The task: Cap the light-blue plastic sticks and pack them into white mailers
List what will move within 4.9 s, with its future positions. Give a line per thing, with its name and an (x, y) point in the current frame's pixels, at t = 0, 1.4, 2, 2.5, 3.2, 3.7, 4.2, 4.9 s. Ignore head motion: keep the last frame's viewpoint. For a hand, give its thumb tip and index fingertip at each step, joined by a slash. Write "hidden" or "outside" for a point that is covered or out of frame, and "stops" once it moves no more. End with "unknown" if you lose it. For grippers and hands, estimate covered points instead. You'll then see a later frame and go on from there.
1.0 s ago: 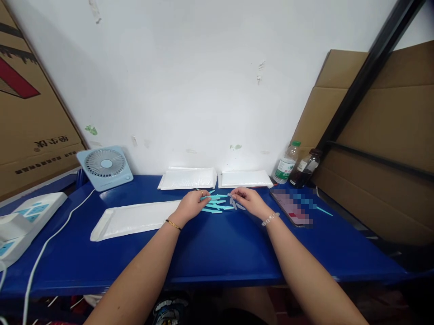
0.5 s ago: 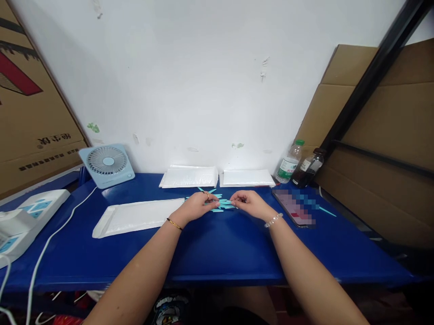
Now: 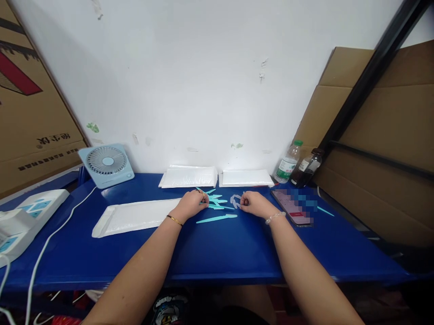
light-blue plastic stick: (206, 200) (210, 192) (221, 216) stops
light-blue plastic stick: hidden hidden (206, 200) (208, 193) (219, 205) (217, 214) stops
light-blue plastic stick: hidden hidden hidden hidden hidden (206, 198) (209, 193) (219, 199)
clear plastic cap: (240, 201) (237, 191) (234, 214) stops
clear plastic cap: hidden hidden (247, 199) (236, 197) (228, 204) (231, 219) stops
clear plastic cap: hidden hidden hidden hidden hidden (229, 206) (237, 193) (230, 198)
left hand: (207, 204)/(207, 205) (206, 194)/(206, 197) (209, 207)/(208, 207) (208, 201)/(208, 203) (213, 206)/(214, 208) (205, 201)/(205, 200) (207, 197)/(206, 198) (213, 204)/(211, 205)
right hand: (243, 207)/(243, 207) (242, 193)/(241, 196) (248, 201)/(249, 202) (241, 197)/(239, 196) (229, 205)/(229, 204) (231, 208)/(232, 207) (237, 200)/(235, 197) (231, 198)/(230, 198)

